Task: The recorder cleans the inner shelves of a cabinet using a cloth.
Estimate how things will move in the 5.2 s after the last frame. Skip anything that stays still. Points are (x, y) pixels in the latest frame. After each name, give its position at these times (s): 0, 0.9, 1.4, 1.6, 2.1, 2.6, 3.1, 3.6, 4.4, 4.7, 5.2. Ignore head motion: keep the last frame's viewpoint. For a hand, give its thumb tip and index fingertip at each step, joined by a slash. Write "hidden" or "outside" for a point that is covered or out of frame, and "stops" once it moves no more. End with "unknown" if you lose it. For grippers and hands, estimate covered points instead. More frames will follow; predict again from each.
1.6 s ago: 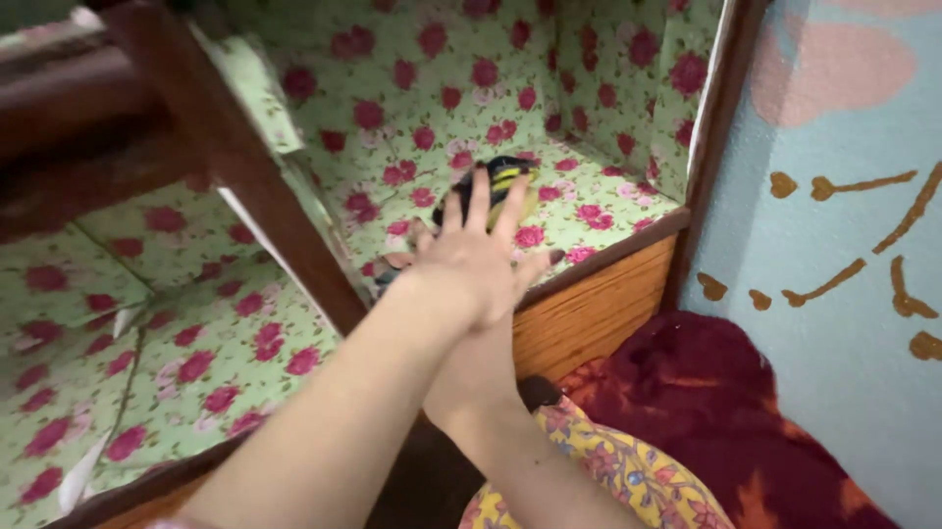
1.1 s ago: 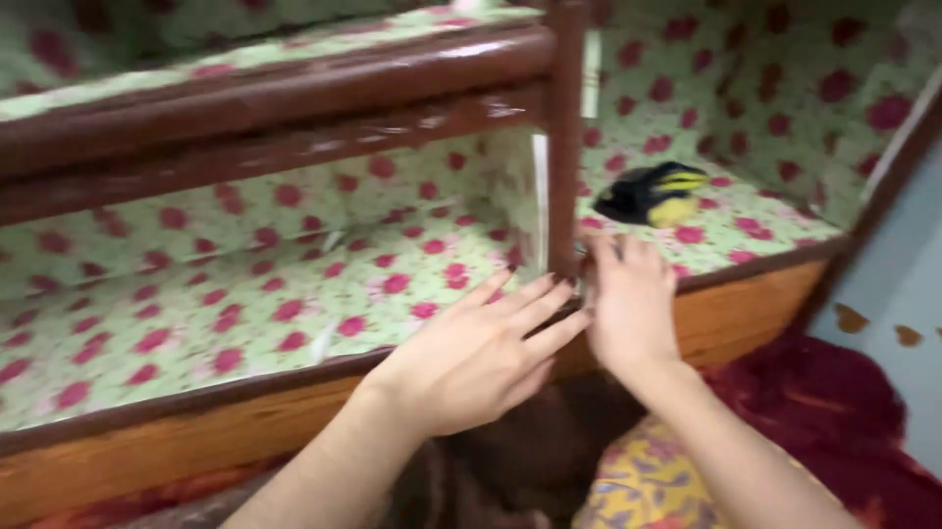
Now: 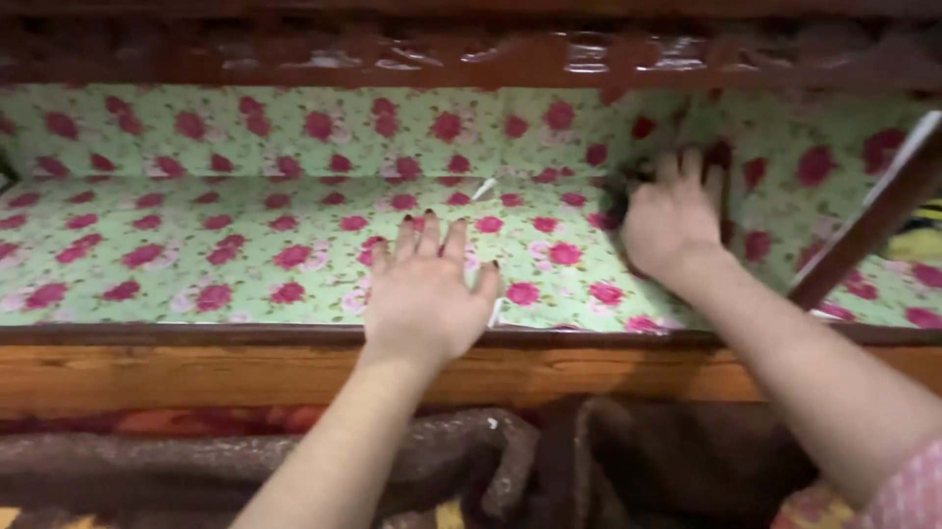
small multicolored cloth: (624, 198) (605, 276) (555, 199) (551, 252) (541, 222) (527, 207) (515, 321) (674, 292) (646, 268) (624, 205) (614, 211)
left hand: (490, 268)/(450, 216) (482, 267)/(448, 218) (481, 267)/(443, 219) (479, 269)/(444, 218) (481, 273)/(445, 223) (483, 270)/(446, 222) (469, 270)/(446, 220) (471, 273)/(445, 224) (466, 272)/(441, 223) (470, 274)/(444, 225) (460, 273)/(434, 224)
right hand: (634, 219)/(640, 193) (645, 288)/(610, 266) (575, 204)/(553, 192) (583, 259)/(553, 256) (567, 240)/(544, 220) (540, 217)/(516, 195) (543, 345)/(517, 303) (692, 351)/(679, 278) (670, 320)/(657, 266) (657, 223)/(639, 212) (649, 236)/(624, 197)

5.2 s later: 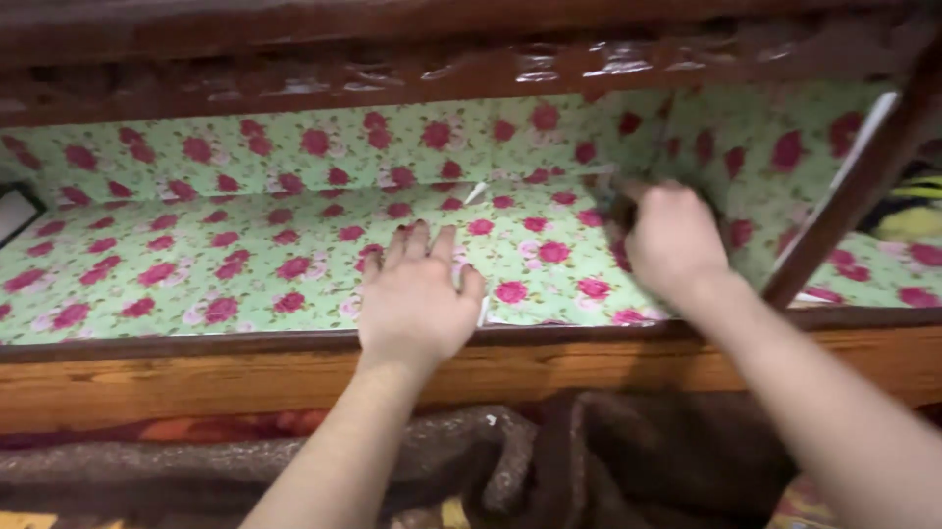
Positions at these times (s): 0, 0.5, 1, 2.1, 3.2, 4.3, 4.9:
small multicolored cloth: (615, 203) (592, 256) (540, 190) (494, 192) (615, 292) (637, 234) (610, 209)
right hand: (651, 225)/(624, 189) (627, 284)/(607, 250) (562, 209)/(545, 179) (513, 207)/(490, 183) (625, 330)/(609, 306) (675, 272)/(654, 247) (616, 219)/(616, 189)

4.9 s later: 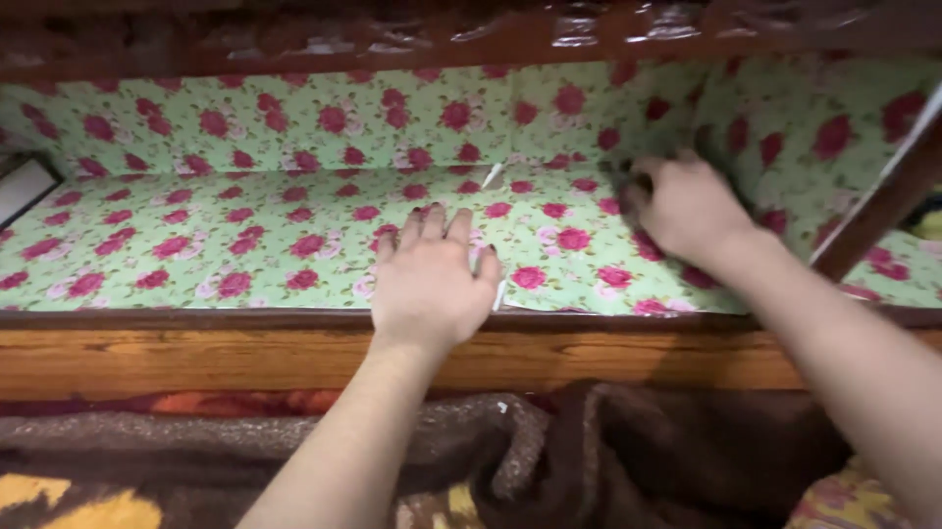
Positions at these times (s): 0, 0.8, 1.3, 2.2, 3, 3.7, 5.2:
small multicolored cloth: (631, 190) (597, 199) (574, 200) (505, 169) (522, 278) (598, 281) (633, 216)
left hand: (488, 251)/(457, 210) (487, 256)/(459, 211) (490, 253)/(461, 209) (483, 256)/(452, 220) (472, 239)/(454, 211) (490, 253)/(458, 210) (483, 259)/(452, 212)
right hand: (637, 200)/(639, 169) (608, 215)/(604, 204) (590, 222)/(600, 221) (516, 179)/(514, 169) (510, 313)/(504, 289) (605, 314)/(600, 291) (644, 233)/(646, 207)

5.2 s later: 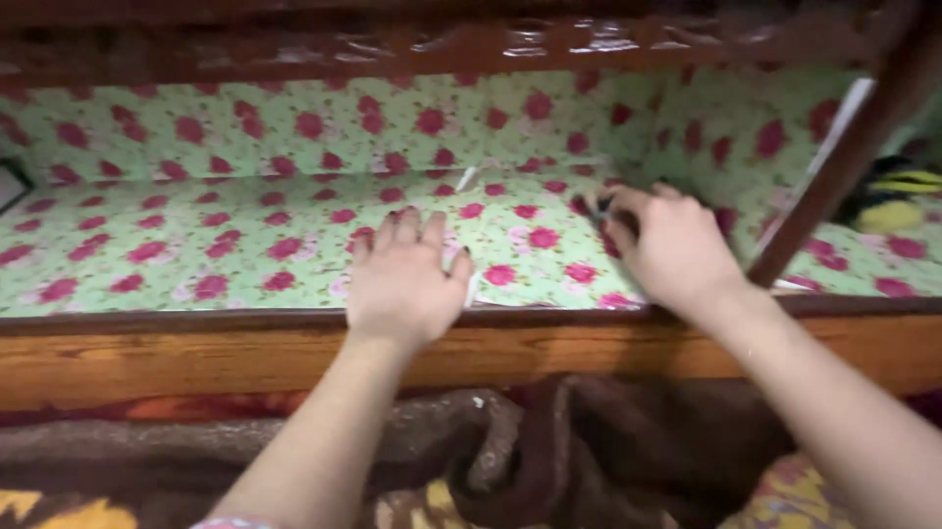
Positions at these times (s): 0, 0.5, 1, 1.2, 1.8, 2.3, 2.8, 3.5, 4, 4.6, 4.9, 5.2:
small multicolored cloth: (601, 212) (570, 252) (529, 169) (526, 193) (512, 228) (486, 177) (489, 252) (600, 260) (615, 278) (590, 175) (589, 193) (625, 255)
left hand: (460, 255)/(429, 212) (457, 256)/(426, 213) (460, 256)/(427, 213) (457, 255)/(426, 212) (462, 259)/(427, 214) (459, 260)/(425, 222) (448, 241)/(427, 212) (458, 251)/(429, 211) (453, 254)/(427, 214) (450, 262)/(421, 221) stops
right hand: (611, 227)/(613, 203) (583, 274)/(566, 243) (538, 185)/(534, 171) (541, 214)/(538, 203) (521, 252)/(505, 233) (492, 189)/(487, 177) (490, 282)/(477, 262) (613, 287)/(606, 268) (619, 314)/(613, 291) (614, 190)/(605, 165) (612, 214)/(602, 191) (640, 282)/(628, 267)

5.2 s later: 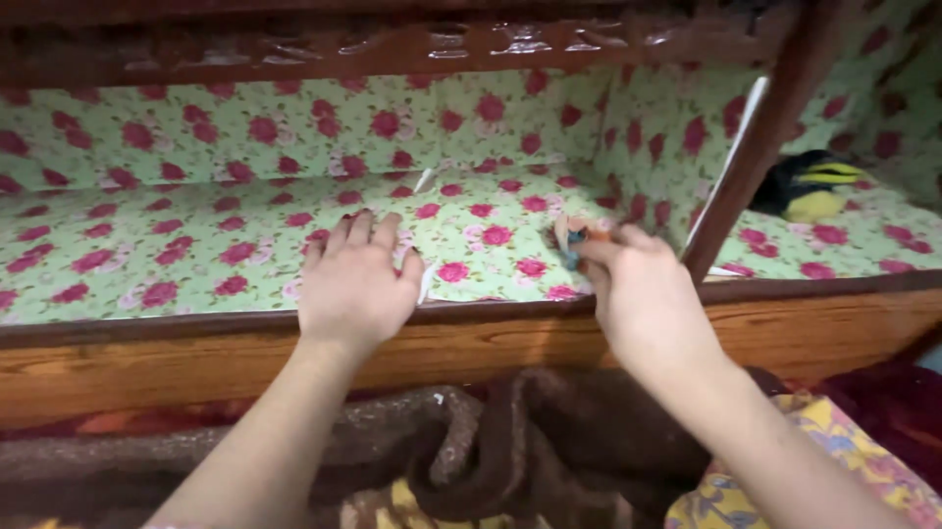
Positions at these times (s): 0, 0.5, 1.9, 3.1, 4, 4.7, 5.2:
small multicolored cloth: (577, 240) (524, 193) (429, 177) (579, 255) (580, 253) (529, 173) (533, 277)
left hand: (411, 255)/(385, 213) (404, 261)/(376, 222) (399, 260)/(371, 228) (406, 255)/(382, 220) stops
right hand: (591, 264)/(580, 251) (544, 208)/(531, 201) (441, 183)/(436, 176) (590, 284)/(584, 263) (588, 280)/(578, 260) (542, 184)/(539, 172) (547, 308)/(528, 282)

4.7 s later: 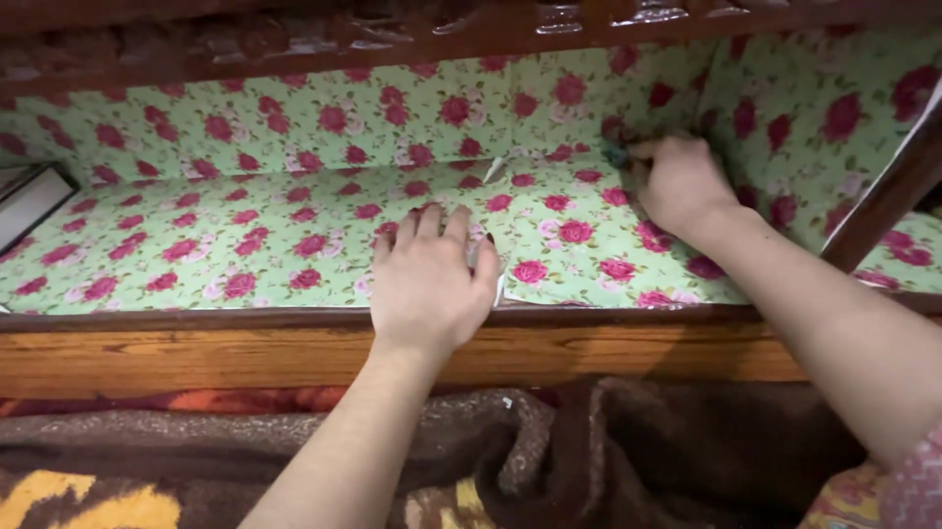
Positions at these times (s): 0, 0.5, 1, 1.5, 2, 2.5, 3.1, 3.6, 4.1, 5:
small multicolored cloth: (624, 154) (640, 278) (579, 170) (572, 227) (561, 201) (518, 161) (528, 283) (676, 263) (621, 283) (626, 151)
left hand: (486, 244)/(457, 211) (491, 247)/(463, 207) (490, 243)/(462, 205) (487, 243)/(462, 205) (481, 250)/(451, 212) (480, 249)/(448, 213) (465, 244)/(450, 203) (471, 246)/(453, 203) (471, 249)/(450, 203) (468, 250)/(435, 210)
right hand: (638, 168)/(636, 154) (655, 316)/(633, 283) (593, 187)/(587, 175) (587, 253)/(569, 237) (590, 224)/(569, 209) (533, 179)/(523, 165) (522, 320)/(514, 294) (685, 304)/(671, 270) (645, 326)/(632, 302) (638, 170)/(642, 150)

